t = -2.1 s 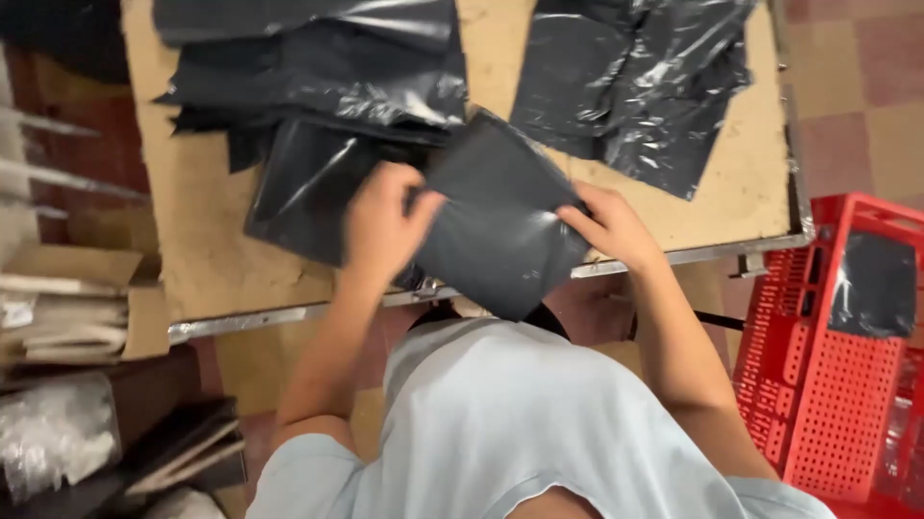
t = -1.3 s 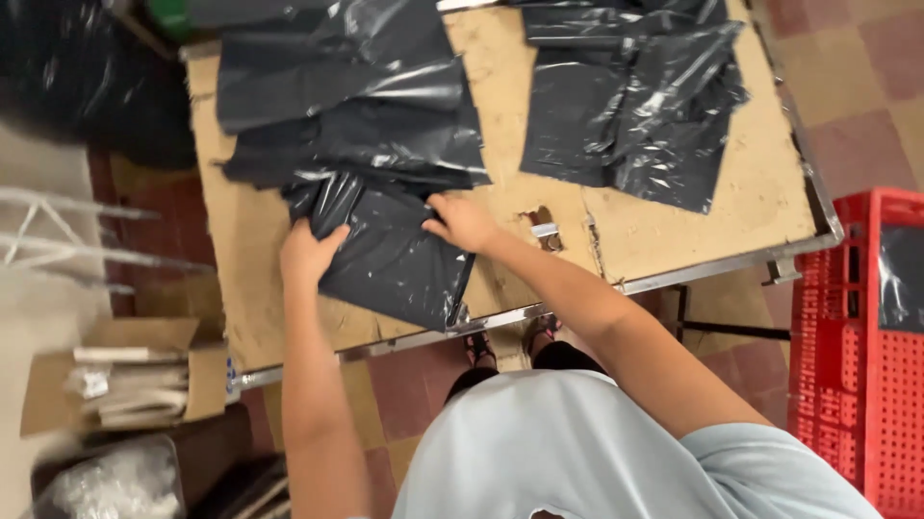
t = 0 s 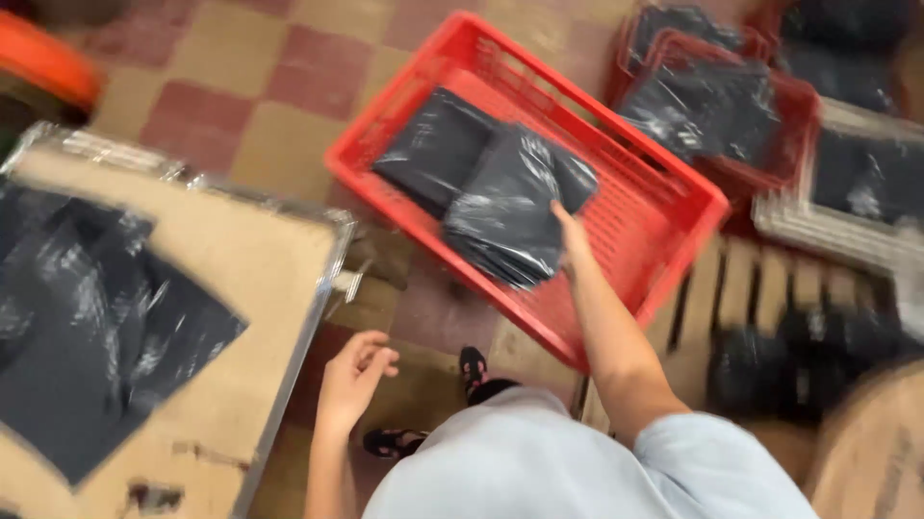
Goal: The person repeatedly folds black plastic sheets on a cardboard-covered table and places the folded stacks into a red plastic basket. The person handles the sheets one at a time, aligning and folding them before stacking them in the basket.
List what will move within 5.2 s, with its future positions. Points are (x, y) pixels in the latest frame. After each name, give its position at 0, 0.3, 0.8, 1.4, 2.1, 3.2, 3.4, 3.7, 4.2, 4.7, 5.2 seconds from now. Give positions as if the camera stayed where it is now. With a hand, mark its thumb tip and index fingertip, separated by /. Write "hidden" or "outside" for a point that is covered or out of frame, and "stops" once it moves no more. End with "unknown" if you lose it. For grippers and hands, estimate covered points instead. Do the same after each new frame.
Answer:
folded black plastic sheet: (513, 205) (531, 215) stops
left hand: (383, 357)/(386, 347) (275, 499)/(274, 488) outside outside outside outside outside outside outside outside outside
right hand: (552, 205)/(550, 206) (582, 198)/(599, 191) outside outside outside outside outside outside outside outside outside

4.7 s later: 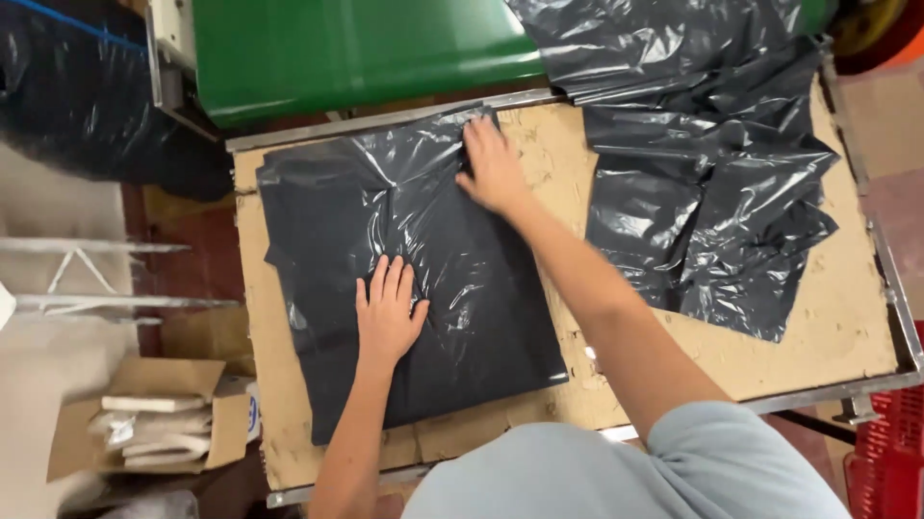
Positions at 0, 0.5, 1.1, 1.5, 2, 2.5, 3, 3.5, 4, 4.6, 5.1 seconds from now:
black plastic sheet: (411, 274) (413, 308) (411, 362) (421, 343) (432, 379) (387, 350) (395, 360) stops
black plastic sheet: (700, 166) (700, 166) (700, 166) (700, 166) (700, 166) (700, 166) (691, 142) (735, 158) (683, 255) (707, 278) (691, 267)
left hand: (425, 300)/(410, 268) (306, 260)/(373, 261) (382, 311)/(357, 283) (375, 398)/(345, 346) (363, 390)/(384, 399) (324, 351)/(297, 345) (639, 216)/(612, 219) (701, 234)/(667, 231) (646, 334)/(622, 333) (770, 437)/(789, 416) (729, 376)/(692, 348)
right hand: (459, 177)/(465, 124) (460, 238)/(465, 225) (434, 355)/(426, 327) (494, 307)/(520, 264) (431, 456)/(428, 451) (593, 368)/(589, 353) (848, 176)/(843, 169) (913, 194)/(863, 173) (797, 372)/(772, 367) (810, 417)/(855, 379) (785, 399)/(793, 397)

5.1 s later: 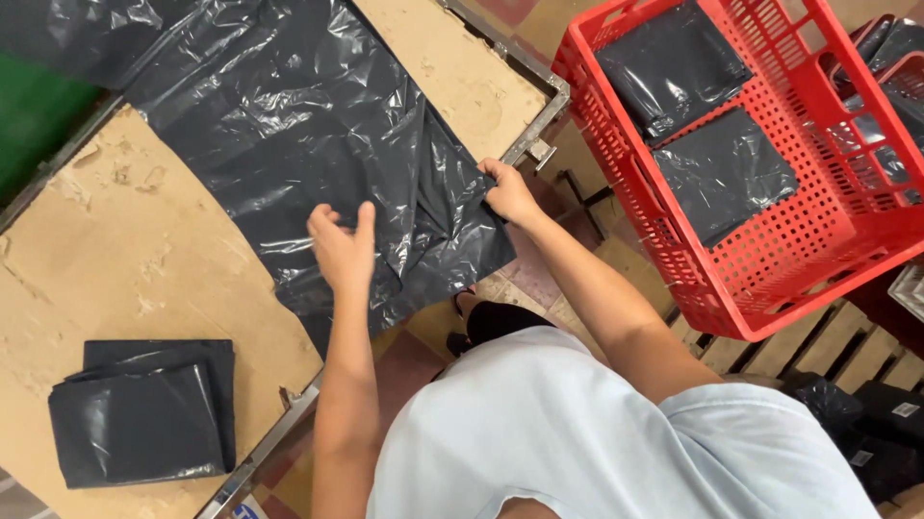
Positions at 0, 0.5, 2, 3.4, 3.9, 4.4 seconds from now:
black plastic sheet: (310, 144) (311, 161) (259, 108) (284, 147) (300, 170) (314, 175)
left hand: (368, 209)/(329, 209) (481, 289)/(478, 272) (144, 232)/(213, 217) (242, 144)/(243, 144) (165, 210)/(218, 189) (273, 289)/(260, 257)
right hand: (469, 187)/(475, 181) (485, 143)/(491, 145) outside/(303, 12) (285, 29)/(283, 23) (388, 116)/(378, 109) (398, 104)/(393, 104)

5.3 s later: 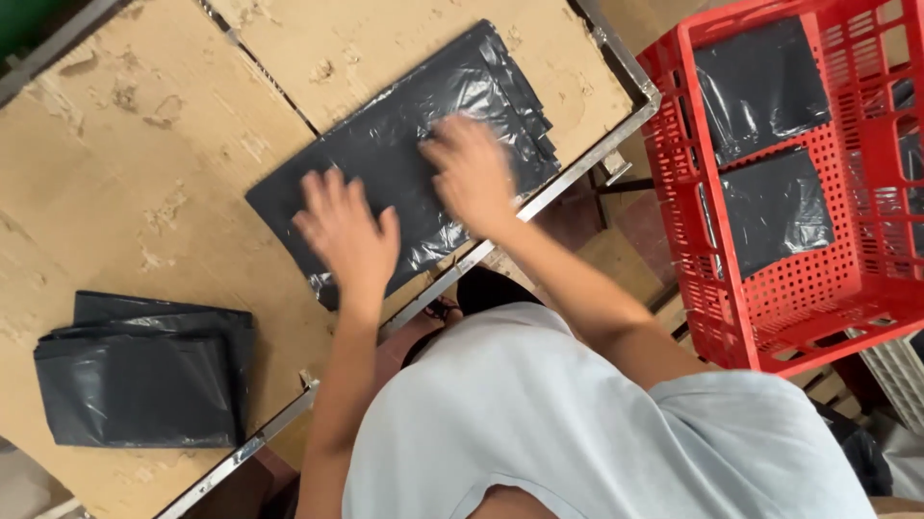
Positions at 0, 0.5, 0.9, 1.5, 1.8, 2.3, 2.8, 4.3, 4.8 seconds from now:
black plastic sheet: (143, 372) (143, 372) (143, 372) (143, 372) (143, 372) (143, 372) (165, 364) hidden hidden
black plastic sheet: (404, 161) (400, 160) (394, 165) (447, 161) (453, 155) (449, 172) (401, 204) (111, 383) (164, 374)
left hand: (389, 210)/(356, 179) (373, 249)/(313, 225) (384, 294)/(362, 273) (324, 153)/(370, 187) (378, 178)/(366, 194) (410, 151)/(394, 145) (35, 429)/(3, 442) (102, 385)/(28, 378) (125, 328)/(91, 311)
right hand: (434, 168)/(420, 144) (488, 83)/(506, 32) (504, 160)/(510, 112) (492, 220)/(485, 230) (514, 207)/(512, 201) (447, 163)/(456, 80) (417, 168)/(430, 170) (187, 475)/(130, 469) (159, 456)/(124, 407)

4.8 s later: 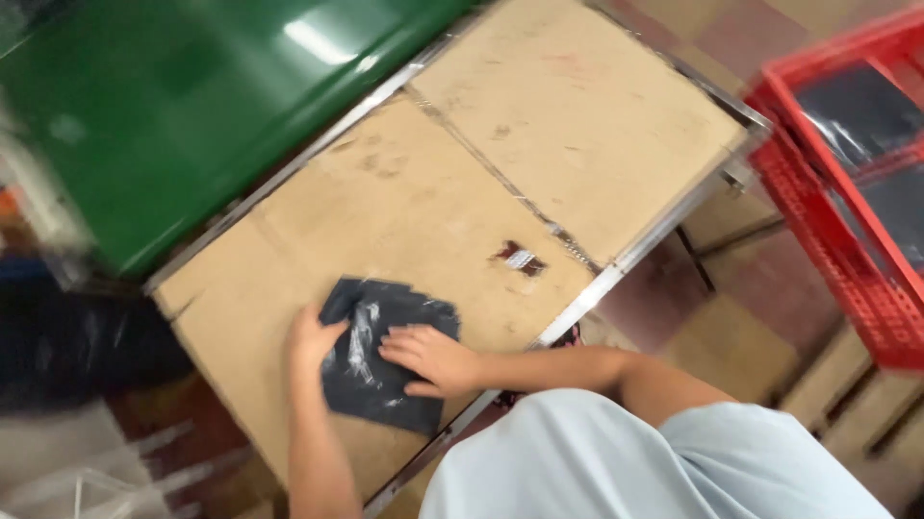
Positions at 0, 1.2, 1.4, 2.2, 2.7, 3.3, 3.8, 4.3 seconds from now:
black plastic sheet: (387, 350) (903, 226) (903, 228) (912, 225) stops
left hand: (349, 324)/(324, 313) (843, 199)/(834, 189) (832, 208)/(826, 195) (785, 251)/(774, 242) (540, 373)/(528, 352) (391, 367)/(362, 360) (361, 340)/(346, 355) (344, 338)/(347, 359)
right hand: (404, 394)/(379, 353) outside outside (904, 227)/outside (596, 246)/(594, 226) (532, 234)/(557, 191) (519, 217)/(519, 169) (515, 219)/(522, 170)

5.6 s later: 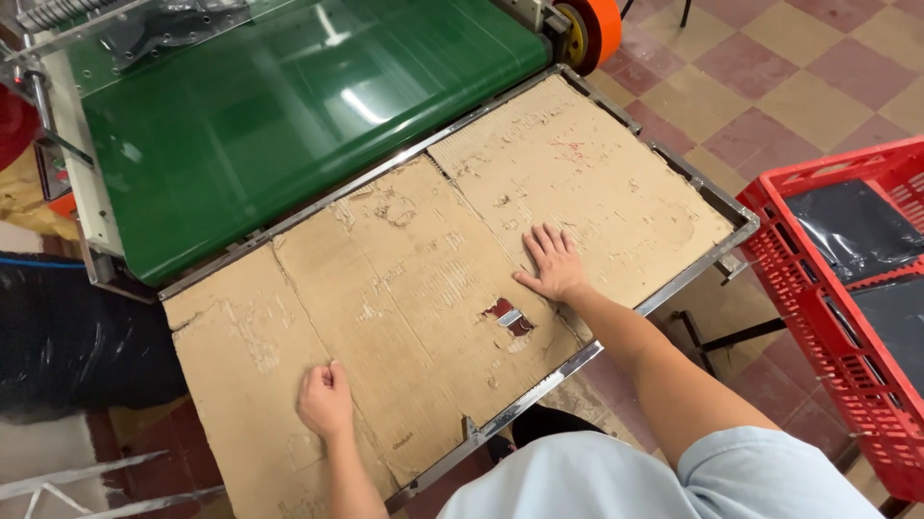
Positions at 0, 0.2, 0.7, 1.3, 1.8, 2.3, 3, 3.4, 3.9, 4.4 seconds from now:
black plastic sheet: (173, 29) (173, 29) (173, 29) (173, 29) (173, 29) (173, 29) (266, 198) (335, 392) (379, 467) (371, 485)
black plastic sheet: outside outside outside outside outside outside (466, 91) (569, 284) stops
left hand: (332, 364)/(332, 383) (333, 364)/(332, 383) (333, 364)/(332, 384) (332, 363)/(333, 384) (311, 298)/(322, 304) (289, 227)/(311, 231) (280, 253)/(277, 284) (372, 438)/(371, 430) (494, 505)/(443, 464) outside
right hand: (513, 273)/(524, 232) (513, 273)/(524, 232) (513, 273)/(524, 232) (513, 272)/(523, 232) (511, 175)/(511, 182) (498, 113)/(488, 139) (530, 145)/(533, 152) (552, 338)/(514, 375) (511, 419)/(519, 381) (490, 425)/(504, 422)

